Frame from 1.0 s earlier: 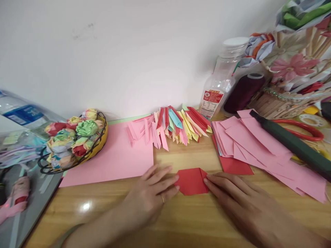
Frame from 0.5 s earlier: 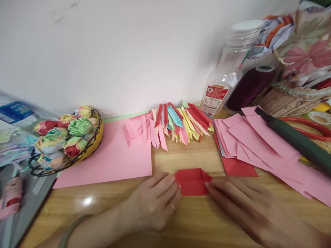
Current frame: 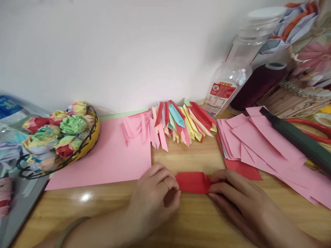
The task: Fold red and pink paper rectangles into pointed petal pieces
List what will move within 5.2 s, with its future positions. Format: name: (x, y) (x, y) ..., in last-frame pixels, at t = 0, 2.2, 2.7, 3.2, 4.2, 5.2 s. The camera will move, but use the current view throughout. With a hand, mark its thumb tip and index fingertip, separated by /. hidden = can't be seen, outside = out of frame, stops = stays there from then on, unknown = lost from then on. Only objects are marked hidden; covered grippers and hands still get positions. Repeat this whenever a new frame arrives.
red paper folded into a pointed petal: (193, 183) (192, 183) (192, 184) (196, 192) (194, 183) (194, 180)
left hand: (176, 186)/(179, 192) (175, 203)/(181, 194) (168, 205)/(177, 195) (191, 188)/(193, 181) (182, 195)/(187, 188) (180, 179)/(183, 187)

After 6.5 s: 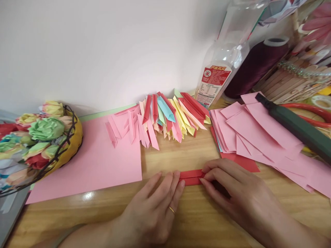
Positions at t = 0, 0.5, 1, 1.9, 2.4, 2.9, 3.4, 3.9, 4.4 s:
red paper folded into a pointed petal: (191, 178) (189, 178) (186, 180) (190, 186) (189, 187) (190, 182) (190, 180) (194, 184) (213, 186)
left hand: (172, 203)/(183, 183) (172, 204)/(183, 184) (170, 197)/(180, 184) (176, 204)/(180, 194) (181, 191)/(176, 193) (179, 177)/(175, 177) (177, 172)/(173, 173) (190, 187)/(187, 179) (207, 192)/(200, 186)
right hand: (206, 177)/(206, 183) (212, 187)/(197, 177) (230, 204)/(197, 182) (232, 203)/(204, 186) (219, 200)/(203, 192) (207, 182)/(209, 189) (207, 182)/(208, 185) (211, 189)/(212, 192) (227, 193)/(217, 196)

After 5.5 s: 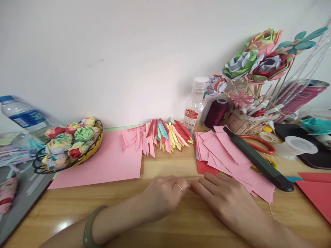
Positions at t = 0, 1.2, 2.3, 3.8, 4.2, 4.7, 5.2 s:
red paper folded into a pointed petal: (190, 186) (192, 170) (192, 170) (188, 169) (189, 169) (189, 173) (185, 180)
left hand: (186, 186)/(184, 191) (177, 170)/(180, 170) (175, 170)/(179, 171) (176, 171)/(176, 176) (177, 171)/(177, 182) (181, 175)/(184, 173) (184, 179)/(186, 186)
right hand: (200, 189)/(195, 194) (207, 172)/(204, 175) (207, 175)/(200, 174) (203, 165)/(209, 179) (203, 163)/(208, 177) (202, 168)/(199, 176) (196, 171)/(202, 184)

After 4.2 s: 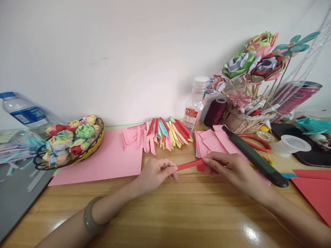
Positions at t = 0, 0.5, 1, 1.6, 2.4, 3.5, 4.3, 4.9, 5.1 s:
red paper folded into a pointed petal: (189, 165) (189, 170) (185, 176) (185, 176) (185, 172) (184, 174) (186, 174) (162, 130) (168, 126)
left hand: (177, 168)/(177, 178) (182, 171)/(184, 169) (185, 175)/(186, 182) (184, 171)/(186, 175) (182, 174)/(186, 173) (180, 169)/(174, 182) (181, 174)/(188, 178) (157, 137)/(160, 135) (166, 136)/(167, 130)
right hand: (203, 159)/(207, 173) (202, 164)/(199, 173) (196, 167)/(202, 180) (194, 171)/(189, 164) (192, 175)/(184, 167) (194, 173)/(187, 161) (193, 170)/(190, 175) (199, 165)/(193, 167) (200, 178)/(191, 182)

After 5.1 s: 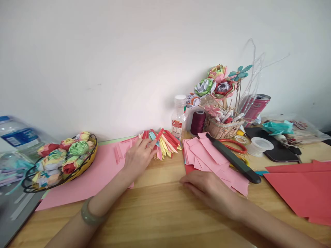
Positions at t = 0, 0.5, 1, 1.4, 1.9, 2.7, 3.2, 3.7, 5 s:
red paper rectangle: (190, 169) (190, 169) (198, 171) (196, 178) (196, 179) (173, 195) (168, 197) (171, 193) (171, 190)
left hand: (155, 147)/(156, 141) (184, 180)/(185, 177) (191, 169)/(192, 172) (187, 180)/(191, 182) (188, 188)/(191, 196) (163, 202)/(165, 197) (160, 206)/(162, 209) (159, 194)/(161, 199) (156, 188)/(155, 193)
right hand: (186, 182)/(180, 187) (212, 184)/(206, 186) (224, 189)/(213, 189) (229, 203)/(210, 192) (213, 192)/(199, 182) (190, 203)/(184, 203) (186, 205)/(179, 205) (182, 192)/(187, 199) (182, 187)/(186, 194)

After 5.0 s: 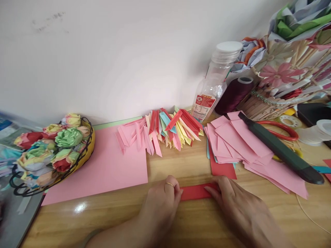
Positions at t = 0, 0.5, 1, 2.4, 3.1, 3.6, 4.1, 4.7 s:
red paper rectangle: (198, 192) (198, 191) (199, 190) (210, 210) (221, 211) (218, 209) (233, 208) (198, 204)
left hand: (176, 186)/(177, 193) (173, 188)/(177, 195) (185, 192)/(198, 188) (171, 230)/(179, 213) (194, 231)/(205, 211) (188, 226)/(200, 210) (181, 219)/(197, 211) (198, 230)/(186, 210)
right hand: (212, 188)/(215, 193) (213, 187)/(214, 191) (213, 189)/(215, 193) outside/(226, 222) outside/(213, 216) outside/(240, 215) (264, 245)/(258, 218) (211, 220)/(213, 225)

